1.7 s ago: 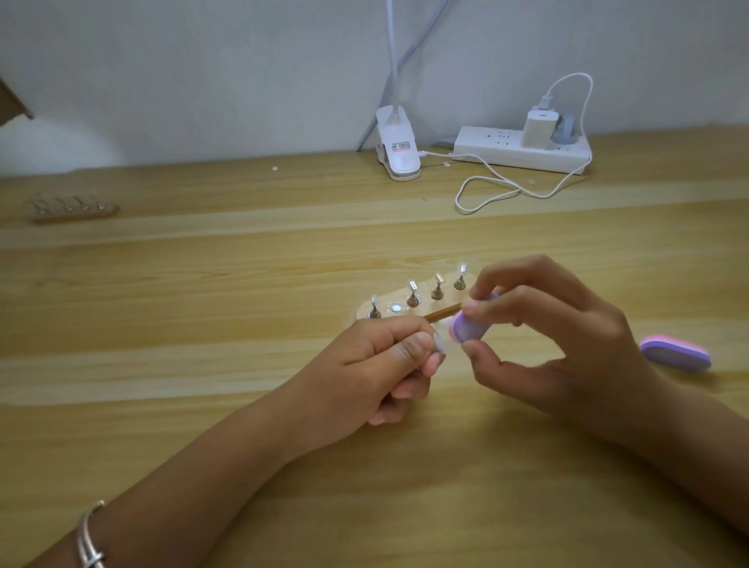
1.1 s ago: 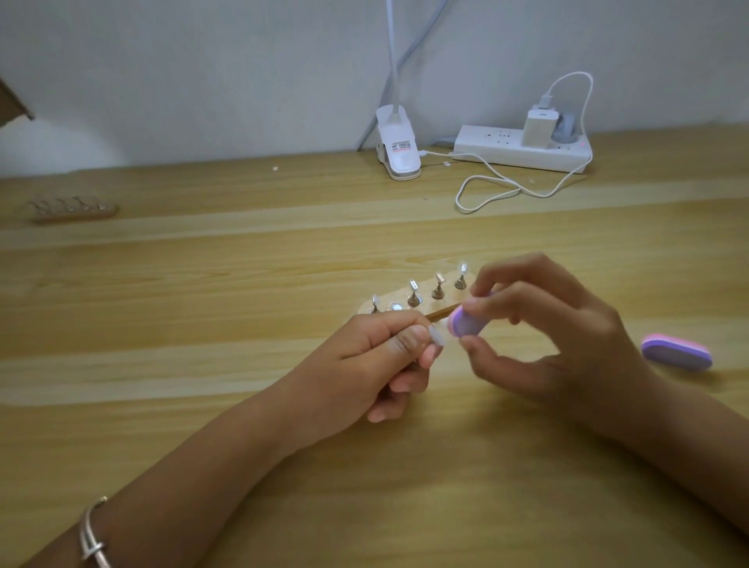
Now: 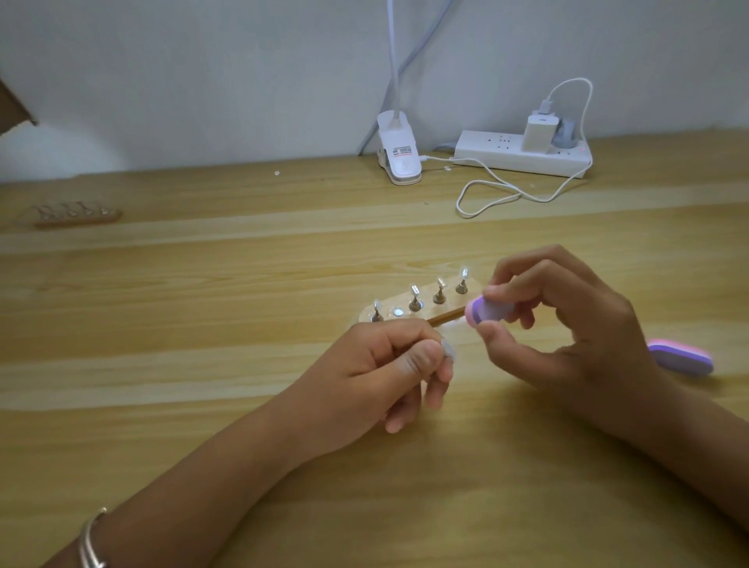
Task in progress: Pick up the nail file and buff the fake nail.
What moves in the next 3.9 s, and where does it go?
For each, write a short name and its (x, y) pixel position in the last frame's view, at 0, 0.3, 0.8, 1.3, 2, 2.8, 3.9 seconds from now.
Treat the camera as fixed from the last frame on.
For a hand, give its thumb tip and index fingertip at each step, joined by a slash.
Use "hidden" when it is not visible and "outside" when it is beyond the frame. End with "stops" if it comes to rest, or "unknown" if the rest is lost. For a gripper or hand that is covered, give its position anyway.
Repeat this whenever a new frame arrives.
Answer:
pink and purple nail buffer: (489, 309) (481, 332) (466, 335) (441, 364) (457, 345) (469, 330) (439, 361)
fake nail on metal peg: (447, 350) (449, 346) (439, 339) hidden hidden (439, 329) hidden
left hand: (437, 348)/(443, 382) (444, 356)/(452, 359) (435, 349)/(448, 343) (455, 357)/(472, 350) (431, 341)/(449, 349) (430, 333)/(446, 351) (434, 353)/(459, 341)
right hand: (479, 317)/(491, 305) (479, 342)/(480, 325) (468, 341)/(467, 326) (441, 363)/(445, 351) (457, 349)/(460, 339) (468, 336)/(472, 324) (444, 361)/(446, 348)

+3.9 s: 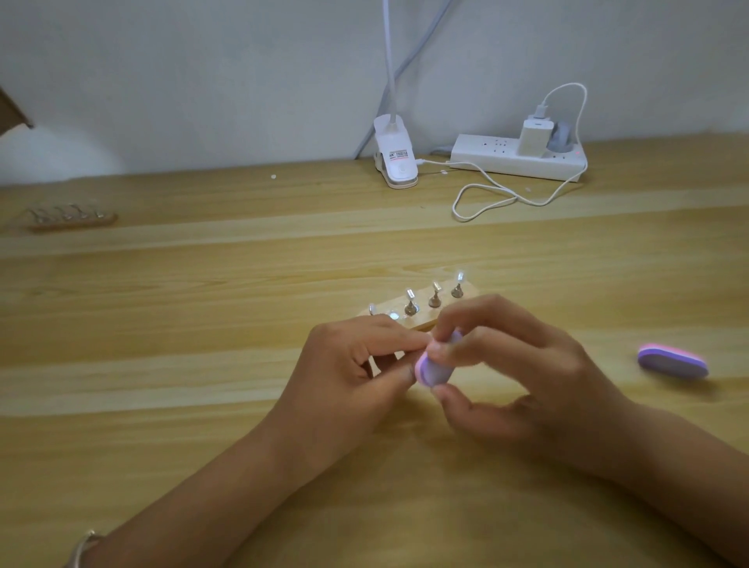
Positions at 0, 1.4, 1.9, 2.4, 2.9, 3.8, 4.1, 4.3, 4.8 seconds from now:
pink and purple nail buffer: (434, 365) (434, 362) (465, 323) (450, 351) (464, 335) (464, 333) (460, 335) (447, 357) (433, 369)
fake nail on metal peg: hidden hidden (433, 331) (434, 338) (435, 345) (430, 342) stops
left hand: (428, 358)/(453, 346) (429, 342)/(447, 340) (427, 338)/(442, 348) (437, 344)/(454, 359) (427, 344)/(436, 382) (429, 337)/(423, 379) stops
right hand: (439, 365)/(441, 352) (438, 361)/(445, 351) (463, 332)/(472, 319) (449, 360)/(455, 337) (461, 347)/(467, 327) (463, 337)/(468, 321) (462, 337)/(465, 322) (448, 352)/(451, 332) (438, 363)/(439, 345)

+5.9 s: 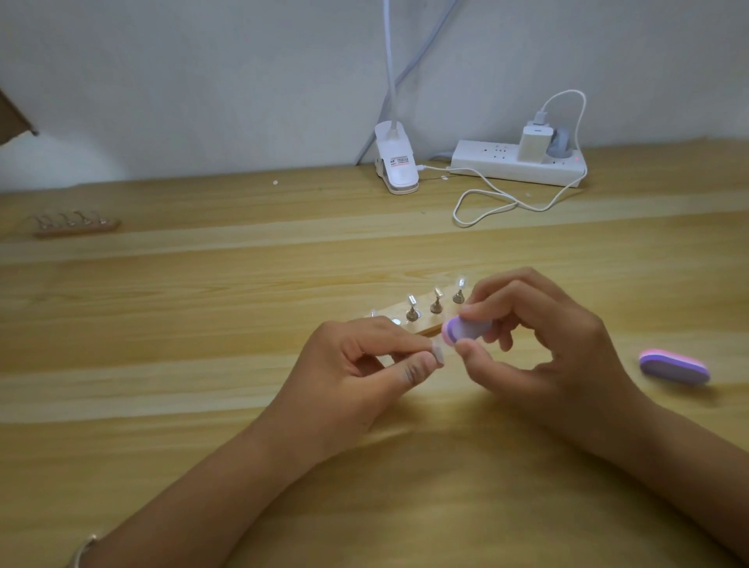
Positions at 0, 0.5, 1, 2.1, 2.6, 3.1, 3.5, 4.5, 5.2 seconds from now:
pink and purple nail buffer: (466, 329) (440, 372) (466, 336) (453, 372) (470, 338) (451, 379) (469, 340) (450, 349) (480, 310)
fake nail on metal peg: (438, 354) (438, 352) (439, 350) hidden (432, 354) (434, 361) (444, 386) (395, 312) (401, 341)
oval wooden nail display base: (420, 316) (420, 316) (420, 316) (420, 316) (420, 316) (420, 316) (420, 316) (420, 316) (423, 356)
left hand: (436, 361)/(446, 356) (433, 374)/(450, 356) (434, 361)/(445, 351) (439, 358)/(446, 397) (428, 353)/(429, 392) (434, 365)/(421, 397) (436, 374)/(425, 415) (406, 319)/(403, 316) (422, 378)/(414, 332)
right hand: (458, 344)/(465, 327) (444, 380)/(443, 361) (463, 350)/(469, 333) (454, 372)/(458, 350) (466, 346)/(473, 331) (449, 379)/(449, 355) (464, 351)/(466, 333) (443, 367)/(444, 344) (458, 316)/(477, 310)

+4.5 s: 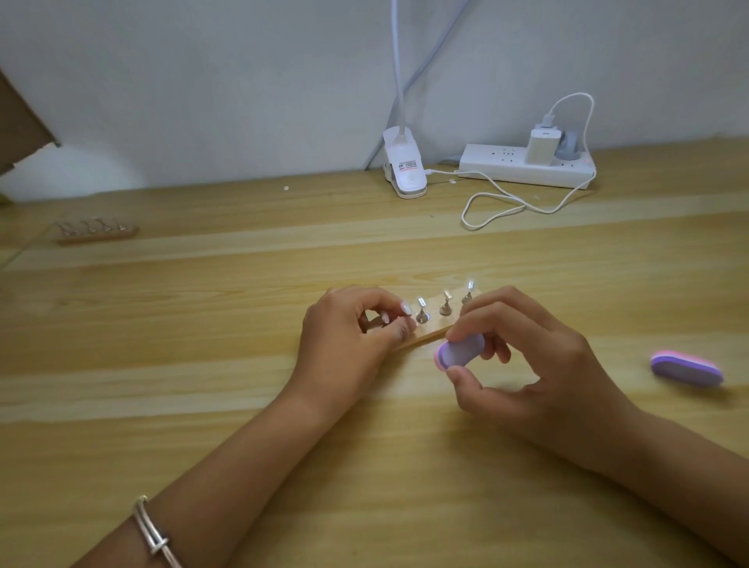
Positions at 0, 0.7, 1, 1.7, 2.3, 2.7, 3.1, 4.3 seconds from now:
pink and purple nail buffer: (460, 350) (489, 312) (489, 314) (508, 302) (488, 331) (514, 302) (511, 307) (460, 348)
fake nail on metal peg: (421, 312) (421, 312) (430, 348) (456, 378) (478, 404) (477, 386) (468, 362) (445, 346)
oval wooden nail display base: (428, 321) (433, 358) (438, 357) (438, 357) (438, 347) (438, 332) (436, 309) (436, 309)
left hand: (415, 322)/(413, 318) (432, 378)/(423, 333) (443, 355)/(438, 343) (462, 394)/(465, 388) (466, 404)/(483, 402) (464, 385)/(478, 386) (455, 371)/(468, 372) (444, 356)/(462, 349)
right hand: (453, 368)/(453, 345) (467, 318)/(486, 312) (472, 320)/(485, 313) (489, 308)/(505, 298) (486, 344)/(484, 325) (499, 310)/(510, 298) (504, 286)/(511, 301) (469, 349)/(466, 347)

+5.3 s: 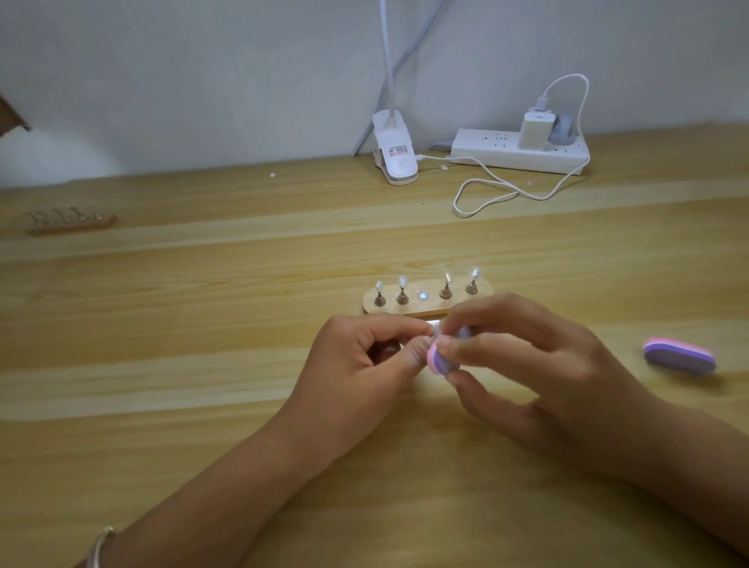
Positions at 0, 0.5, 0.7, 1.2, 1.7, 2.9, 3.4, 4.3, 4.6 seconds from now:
pink and purple nail buffer: (445, 354) (445, 352) (464, 324) (452, 346) (462, 326) (442, 372) (462, 349) (455, 350) (450, 349)
fake nail on metal peg: (433, 335) (432, 331) (436, 327) (434, 332) (438, 331) hidden (442, 354) (429, 343) (426, 339)
left hand: (436, 336)/(456, 329) (432, 336)/(448, 328) (426, 334)/(442, 343) (437, 342)/(455, 346) (432, 342)/(451, 353) (433, 361)/(456, 386) (434, 357)/(444, 390) (426, 350)/(432, 383) (424, 351)/(430, 380)
right hand: (455, 354)/(447, 345) (455, 352)/(447, 343) (475, 330)/(468, 321) (466, 348)/(459, 338) (475, 334)/(466, 323) (452, 368)/(444, 357) (471, 355)/(465, 347) (467, 348)/(453, 331) (462, 348)/(449, 332)

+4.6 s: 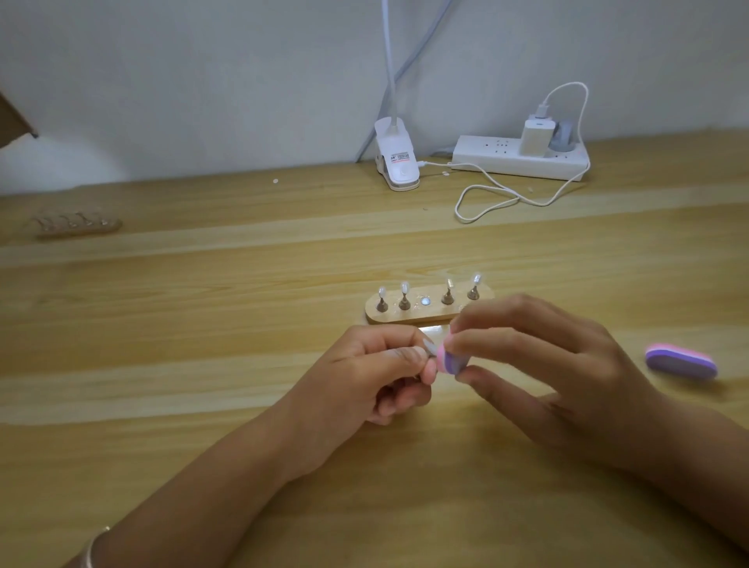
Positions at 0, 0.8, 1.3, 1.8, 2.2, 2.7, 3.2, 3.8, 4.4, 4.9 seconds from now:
pink and purple nail buffer: (452, 355) (495, 318) (475, 308) (449, 338) (449, 340) (449, 338) (436, 349) (440, 356) stops
left hand: (427, 357)/(432, 386) (435, 351)/(445, 384) (433, 350)/(448, 354) (429, 347)/(441, 334) (430, 351)/(448, 337) (422, 347)/(435, 333) (431, 348)/(439, 324) (427, 344)/(438, 327) stops
right hand: (464, 354)/(451, 339) (486, 318)/(486, 312) (474, 323)/(465, 296) (467, 337)/(444, 320) (476, 332)/(447, 318) (477, 334)/(447, 316) (462, 344)/(435, 332) (466, 348)/(438, 336) (462, 349)/(436, 329) (459, 349)/(435, 330)

